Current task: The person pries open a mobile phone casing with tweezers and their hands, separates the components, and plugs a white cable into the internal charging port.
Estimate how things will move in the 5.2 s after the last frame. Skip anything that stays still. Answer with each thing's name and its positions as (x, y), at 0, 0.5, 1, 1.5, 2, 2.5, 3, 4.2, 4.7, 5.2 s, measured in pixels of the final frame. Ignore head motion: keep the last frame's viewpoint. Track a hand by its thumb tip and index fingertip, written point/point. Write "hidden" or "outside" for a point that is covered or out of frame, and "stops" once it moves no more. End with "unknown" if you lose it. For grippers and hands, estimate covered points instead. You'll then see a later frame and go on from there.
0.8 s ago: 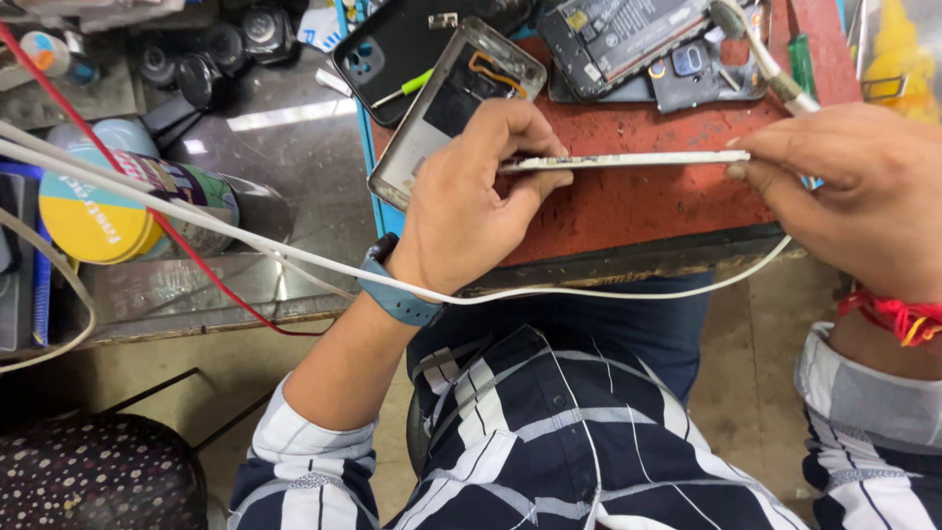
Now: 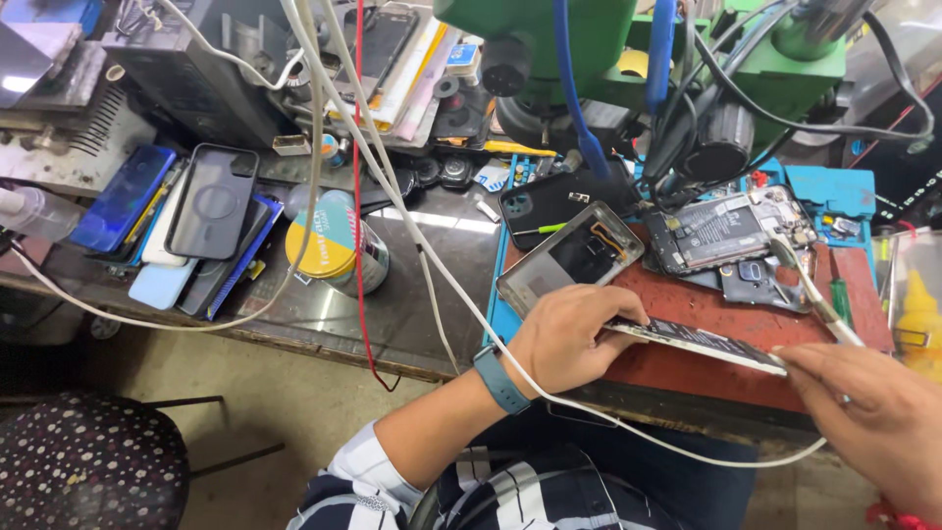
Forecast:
white phone with exposed battery: (695, 343) (696, 319) (697, 309) (703, 307) (704, 318) (704, 321) (711, 310) (676, 354) stops
white charging cable: (493, 336) (484, 327) (482, 347) (494, 351) (492, 354) (495, 355) (499, 356) (488, 374) (487, 378) (487, 382)
left hand: (636, 338)/(636, 317) (634, 321)/(632, 302) (644, 319)/(632, 285) (651, 312)/(638, 268) (641, 320)/(638, 273) (636, 319)/(633, 276) (633, 307)/(639, 274) (614, 386)/(641, 357) (619, 384)/(636, 368) (621, 387)/(631, 373)
right hand: (792, 370)/(785, 346) (798, 345)/(786, 319) (793, 345)/(788, 331) (793, 340)/(803, 324) (797, 351)/(802, 334) (789, 352)/(797, 337) (792, 342)/(803, 331) (774, 377)/(779, 362) (774, 377)/(780, 364) (774, 374)/(781, 370)

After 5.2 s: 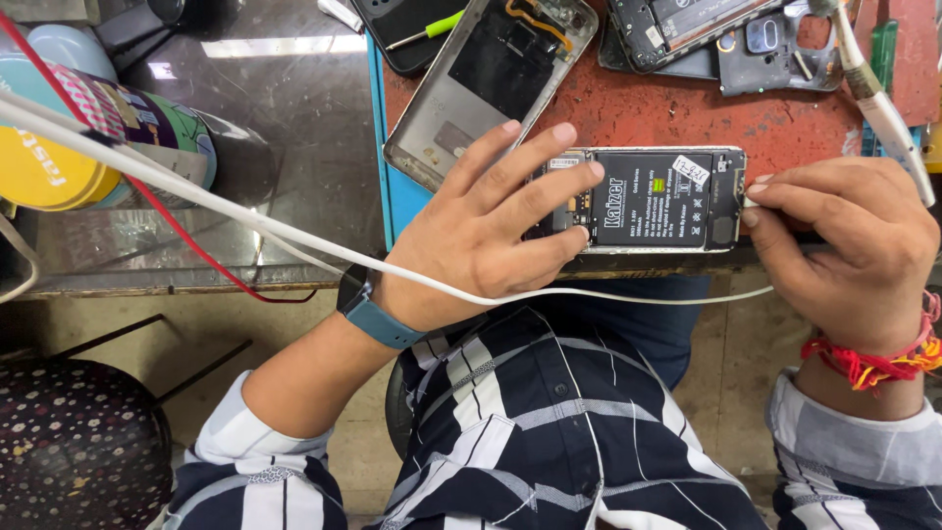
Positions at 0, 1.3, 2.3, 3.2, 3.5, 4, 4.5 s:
white phone with exposed battery: (637, 199) (638, 199) (640, 198) (688, 125) stops
left hand: (561, 257)/(571, 239) (562, 251)/(582, 219) (566, 247)/(593, 209) (604, 145)/(604, 121) stops
right hand: (751, 203)/(762, 197) (741, 224)/(762, 200) (768, 213)/(799, 184) (805, 152)/(803, 126) (809, 151)/(803, 126) (805, 151)/(799, 131) (802, 146)/(797, 129)

